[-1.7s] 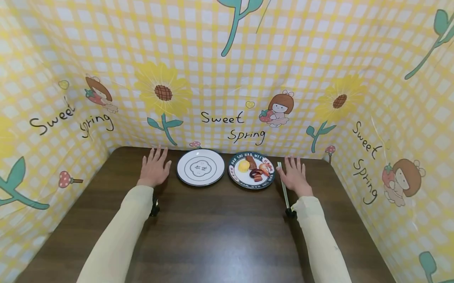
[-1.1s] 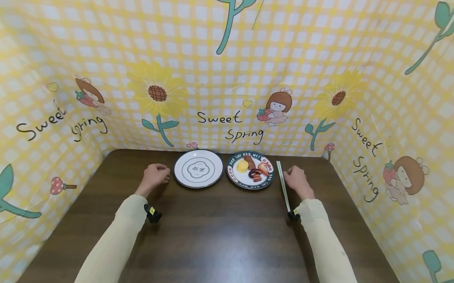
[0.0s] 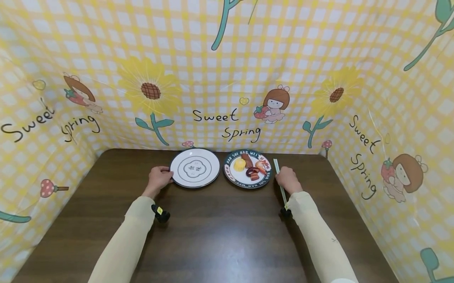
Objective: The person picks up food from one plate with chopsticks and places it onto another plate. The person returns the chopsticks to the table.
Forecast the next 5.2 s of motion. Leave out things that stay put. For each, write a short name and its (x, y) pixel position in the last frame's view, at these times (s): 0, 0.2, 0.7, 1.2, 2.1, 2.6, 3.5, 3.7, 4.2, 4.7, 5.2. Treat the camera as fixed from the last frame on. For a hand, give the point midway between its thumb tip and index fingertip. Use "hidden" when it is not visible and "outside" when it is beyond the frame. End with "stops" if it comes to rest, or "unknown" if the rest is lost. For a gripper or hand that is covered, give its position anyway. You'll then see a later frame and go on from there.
pale green chopsticks: (280, 183) (279, 182) (281, 182) (280, 177) (284, 156) (283, 160) (271, 173) (269, 173) (269, 167) (266, 166) (263, 167)
right hand: (271, 176) (269, 178) (269, 180) (269, 179) (275, 157) (268, 156) (254, 170) (253, 168) (256, 164) (256, 167) (252, 168)

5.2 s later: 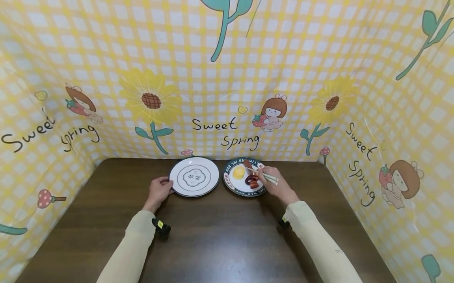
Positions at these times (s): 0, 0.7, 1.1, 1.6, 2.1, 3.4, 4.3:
pale green chopsticks: (262, 174) (261, 169) (261, 169) (260, 170) (258, 177) (260, 181) (256, 183)
brown rectangular meat slice: (248, 167) (249, 165) (249, 166) (247, 166) (246, 166) (243, 163) (237, 163)
right hand: (251, 175) (252, 170) (251, 171) (249, 171) (246, 176) (242, 173) (237, 173)

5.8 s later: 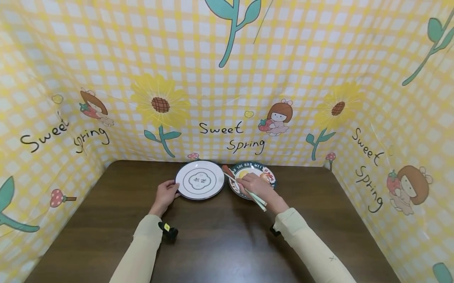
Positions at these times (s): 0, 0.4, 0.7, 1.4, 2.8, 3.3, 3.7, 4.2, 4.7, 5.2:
pale green chopsticks: (247, 192) (242, 193) (239, 191) (234, 192) (227, 191) (226, 191) (225, 193) (226, 195) (230, 197) (236, 199)
brown rectangular meat slice: (228, 171) (224, 173) (221, 173) (217, 175) (212, 176) (211, 177) (210, 179) (210, 181) stops
right hand: (230, 182) (225, 184) (223, 184) (219, 185) (213, 186) (211, 185) (210, 187) (210, 190) (212, 192) (218, 194)

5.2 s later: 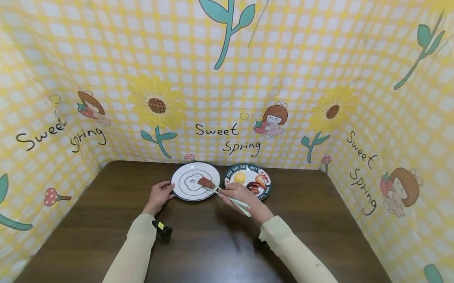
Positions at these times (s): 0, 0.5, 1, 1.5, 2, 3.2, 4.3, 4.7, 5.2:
pale green chopsticks: (231, 200) (241, 199) (255, 197) (266, 198) (273, 198) (272, 189) stops
right hand: (212, 194) (222, 192) (236, 190) (248, 191) (256, 194) (259, 188) stops

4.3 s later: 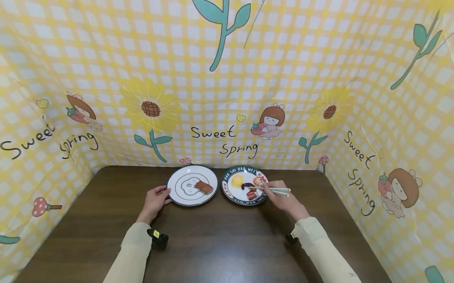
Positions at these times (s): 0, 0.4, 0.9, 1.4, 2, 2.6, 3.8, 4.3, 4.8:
pale green chopsticks: (270, 189) (270, 189) (269, 192) (270, 196) (270, 196) (269, 197) (266, 197) stops
dark red curved octopus tentacle: (247, 185) (247, 184) (248, 182) (249, 178) (248, 177) (246, 177) (240, 176) (239, 177) (237, 178)
right hand: (257, 190) (257, 189) (257, 191) (254, 188) (254, 187) (252, 187) (248, 187) (247, 189) (244, 190)

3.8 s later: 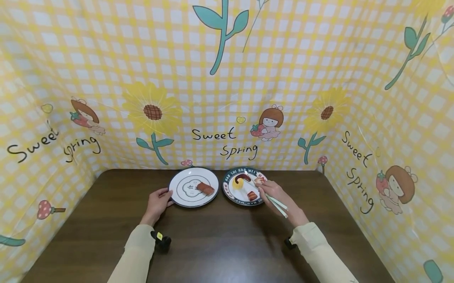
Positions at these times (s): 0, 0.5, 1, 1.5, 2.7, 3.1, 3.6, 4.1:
pale green chopsticks: (267, 197) (266, 197) (265, 199) (263, 199) (254, 201) (248, 203) (241, 204) (234, 205)
dark red curved octopus tentacle: (241, 176) (240, 177) (238, 178) (236, 179) (227, 181) (220, 185) (213, 189) (207, 192)
right hand: (249, 187) (247, 189) (245, 190) (243, 190) (235, 192) (229, 195) (222, 198) (216, 199)

